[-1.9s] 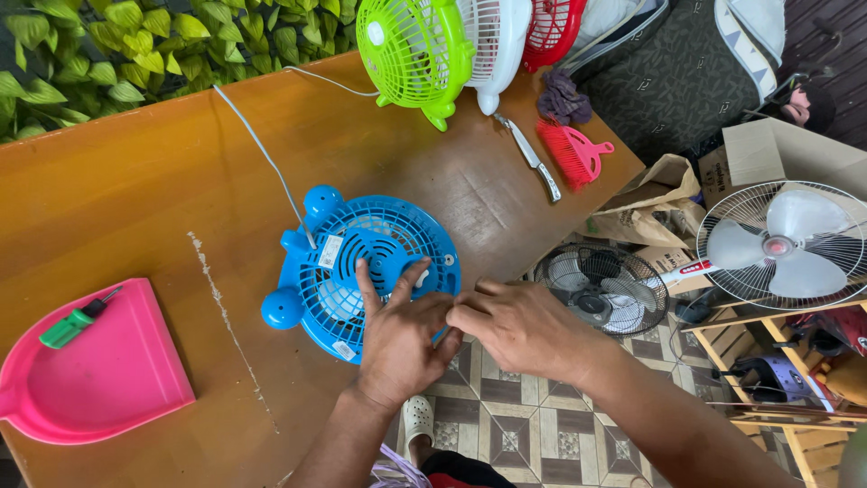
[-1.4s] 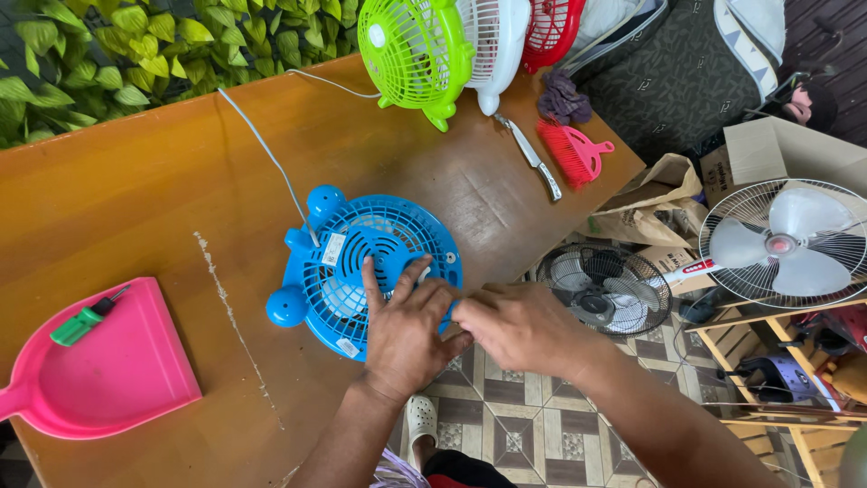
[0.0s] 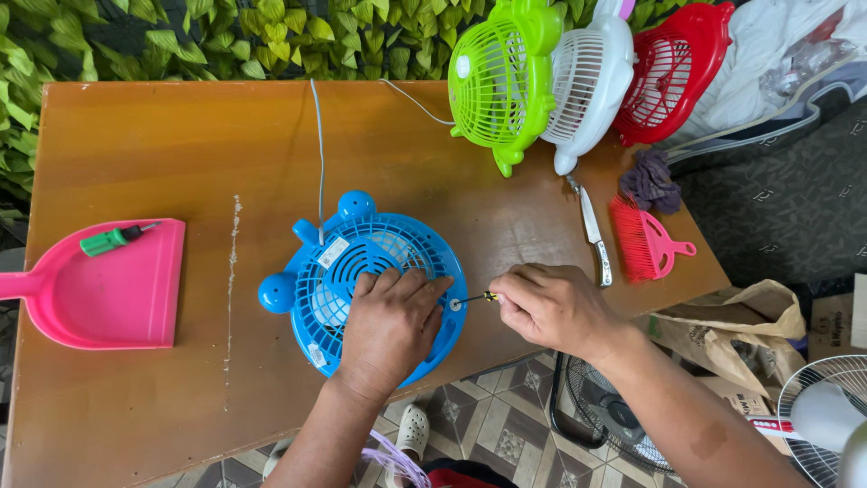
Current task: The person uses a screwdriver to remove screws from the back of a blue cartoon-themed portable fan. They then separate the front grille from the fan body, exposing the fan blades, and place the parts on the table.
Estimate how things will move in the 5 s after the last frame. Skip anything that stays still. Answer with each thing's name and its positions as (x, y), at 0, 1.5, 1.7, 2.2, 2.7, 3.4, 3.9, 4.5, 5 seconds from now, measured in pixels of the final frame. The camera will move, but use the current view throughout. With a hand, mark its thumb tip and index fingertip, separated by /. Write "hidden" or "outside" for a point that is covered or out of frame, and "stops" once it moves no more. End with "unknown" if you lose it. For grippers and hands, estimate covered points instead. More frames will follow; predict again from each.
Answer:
blue cartoon portable fan: (375, 298) (364, 287) stops
yellow and black screwdriver: (482, 297) hidden hidden (478, 275) (481, 276) (483, 274) (478, 269) (486, 272) (483, 274)
left hand: (439, 311)/(450, 282) (447, 286)/(446, 267) (460, 283)/(456, 269) (484, 291)/(471, 281) (483, 289)/(471, 288) (480, 288)/(468, 284) (483, 291)/(469, 280) (481, 289)/(474, 284) (487, 296)/(477, 282)
right hand: (505, 296)/(500, 290) (468, 277)/(452, 238) (464, 269)/(459, 213) (495, 273)/(491, 263) (489, 287)/(492, 267) (498, 283)/(492, 261) (485, 277)/(496, 263) (488, 274)/(500, 265) (490, 279)/(497, 272)

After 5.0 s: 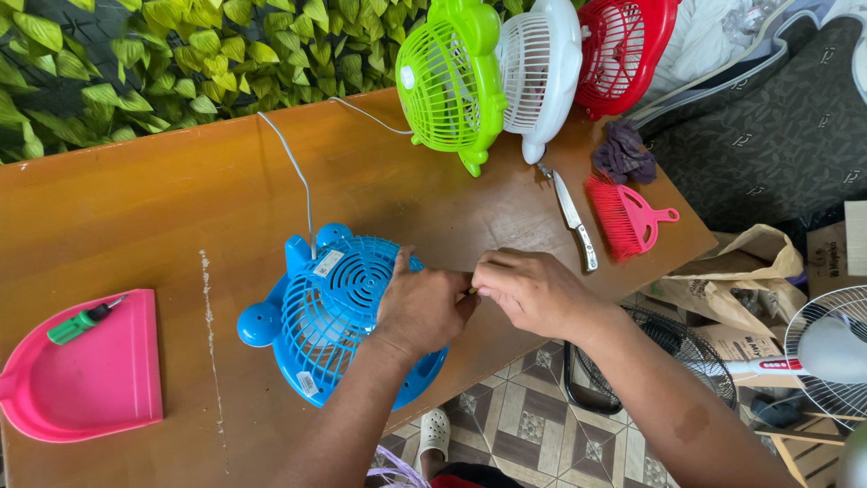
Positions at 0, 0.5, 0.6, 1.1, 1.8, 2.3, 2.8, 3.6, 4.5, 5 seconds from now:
left hand: (479, 307)/(468, 294) (477, 300)/(466, 292) (479, 304)/(468, 295) (478, 300)/(463, 292) (475, 305)/(464, 298) (474, 306)/(461, 292) (470, 302)/(464, 293) (463, 295)/(453, 292) (471, 299)/(455, 295) (477, 306)/(464, 297)
right hand: (478, 293)/(483, 286) (473, 289)/(484, 275) (478, 288)/(483, 276) (473, 285)/(482, 272) (472, 291)/(474, 281) (473, 284)/(479, 270) (477, 294)/(477, 279) (458, 283)/(461, 256) (466, 284)/(473, 272) (469, 288)/(472, 275)

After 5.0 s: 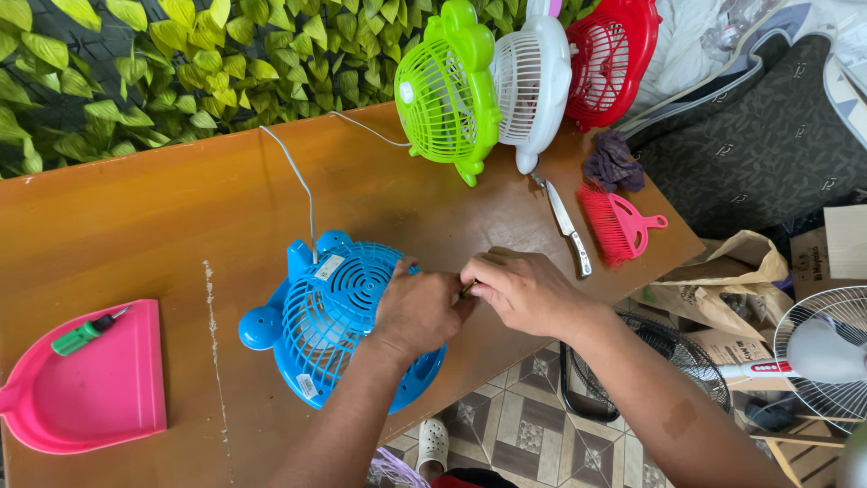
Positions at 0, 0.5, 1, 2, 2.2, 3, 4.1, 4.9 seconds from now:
blue cartoon portable fan: (355, 324) (354, 323) (347, 330) (338, 338) stops
yellow and black screwdriver: (465, 290) (464, 289) (469, 297) (437, 283) (433, 289) (442, 289) stops
left hand: (478, 309)/(466, 300) (474, 304)/(460, 300) (442, 297)/(426, 259) (410, 352)/(411, 295) (415, 343)/(414, 301) (416, 342)/(412, 308) (415, 340)/(415, 302) (417, 353)/(417, 305)
right hand: (471, 291)/(473, 279) (469, 291)/(477, 280) (488, 283)/(472, 275) (441, 279)/(445, 271) (430, 282)/(442, 276) (443, 280)/(403, 244) (440, 290)/(402, 244) (444, 289)/(414, 255)

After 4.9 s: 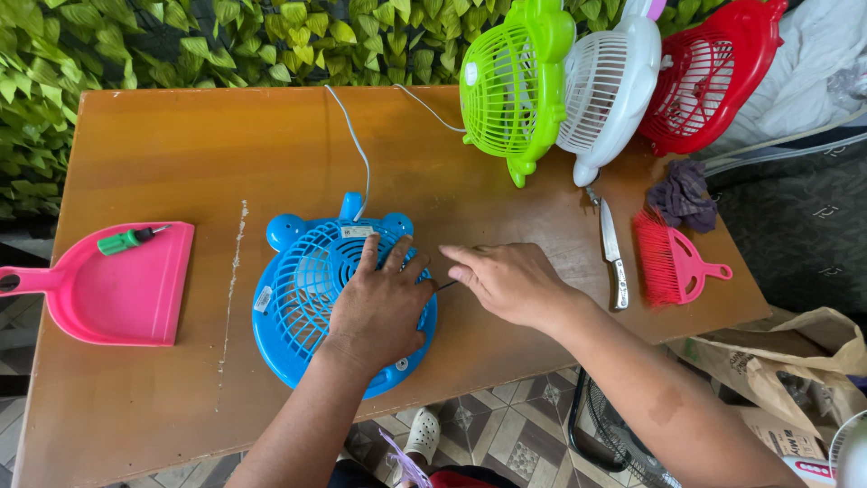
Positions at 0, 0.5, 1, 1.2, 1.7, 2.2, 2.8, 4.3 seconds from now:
yellow and black screwdriver: (452, 282) (455, 276) (445, 284) (439, 284) (426, 296) (464, 254) (420, 221) (407, 225)
left hand: (415, 334)/(427, 288) (416, 326)/(423, 286) (416, 328)/(428, 286) (417, 339)/(431, 283) (425, 328)/(422, 301) (425, 290)/(391, 234) (423, 302)/(372, 236) (392, 215)/(378, 200)
right hand: (458, 278)/(436, 238) (462, 274)/(434, 225) (454, 286)/(424, 245) (443, 290)/(410, 254) (442, 293)/(400, 265) (460, 250)/(458, 243) (420, 211)/(430, 207) (402, 218)/(387, 148)

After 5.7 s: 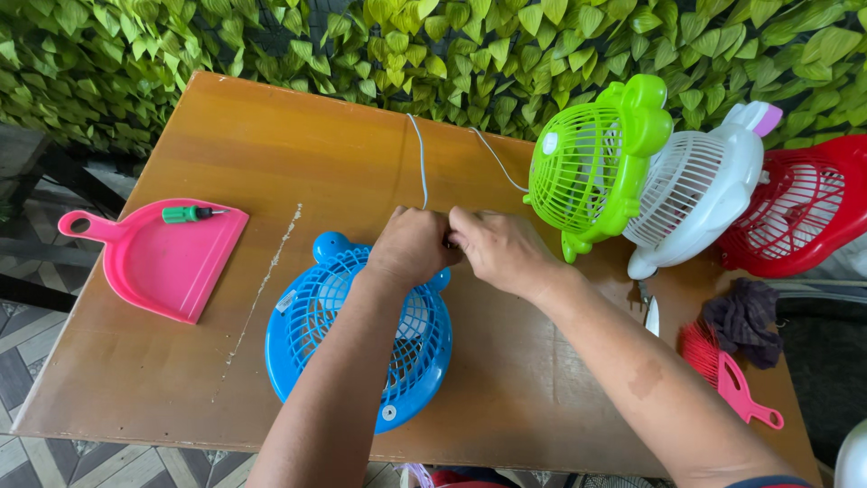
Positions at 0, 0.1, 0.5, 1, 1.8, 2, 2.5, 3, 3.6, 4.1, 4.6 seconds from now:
yellow and black screwdriver: (450, 241) (444, 238) (435, 237) (442, 242) (460, 243) (458, 241) (469, 251) (474, 254) (475, 270) (502, 319) (492, 324)
left hand: (457, 255)/(447, 247) (455, 256)/(446, 250) (450, 255)/(445, 250) (454, 257)/(446, 243) (451, 255)/(443, 247) (456, 258)/(444, 243) (450, 260)/(443, 251) (451, 259)/(441, 247) (431, 296)/(367, 220) (440, 332)/(413, 248) (438, 337)/(413, 251)
right hand: (453, 235)/(462, 229) (457, 237)/(457, 232) (453, 239)/(452, 230) (446, 232)/(459, 226) (453, 243)/(453, 231) (446, 240)/(457, 231) (453, 246)/(460, 235) (453, 238)/(456, 231) (447, 248)/(447, 238) (472, 293)/(450, 272) (463, 300)/(442, 279)

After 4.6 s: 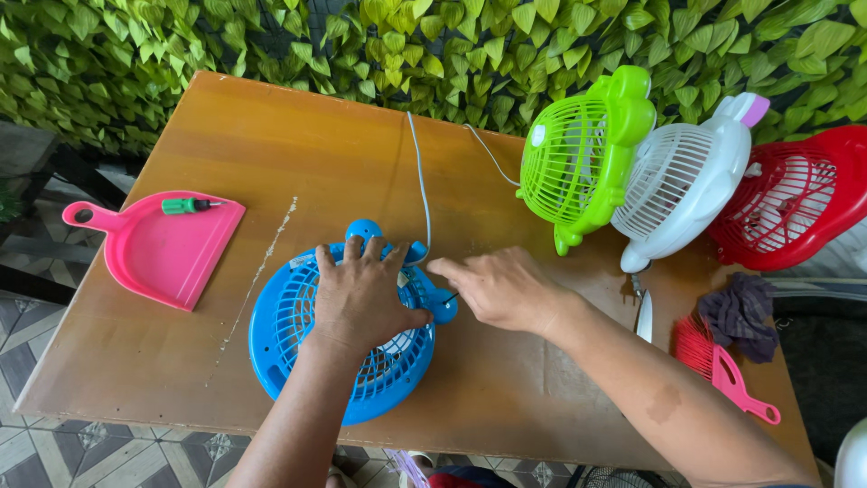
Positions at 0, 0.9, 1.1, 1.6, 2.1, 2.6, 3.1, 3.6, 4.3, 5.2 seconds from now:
blue cartoon portable fan: (345, 328) (346, 327) (346, 327) (347, 326) (352, 317) (401, 316) (450, 305) (411, 288) (384, 293) (341, 293)
yellow and black screwdriver: (457, 294) (457, 300) (459, 300) (521, 284) (536, 325) (539, 345) stops
left hand: (428, 325)/(404, 242) (429, 330)/(407, 245) (431, 329)/(408, 243) (444, 315)/(417, 226) (391, 342)/(393, 259) (392, 329)/(383, 259) (404, 313)/(387, 256) (359, 310)/(361, 263) (334, 306)/(366, 292) (264, 287)/(265, 257)
right hand: (453, 290)/(433, 269) (473, 300)/(429, 279) (464, 301)/(443, 285) (534, 285)/(529, 255) (545, 333)/(556, 323) (483, 322)/(480, 311) (517, 279)/(531, 266) (414, 265)/(456, 230) (312, 274)/(361, 236) (366, 271)/(382, 237)

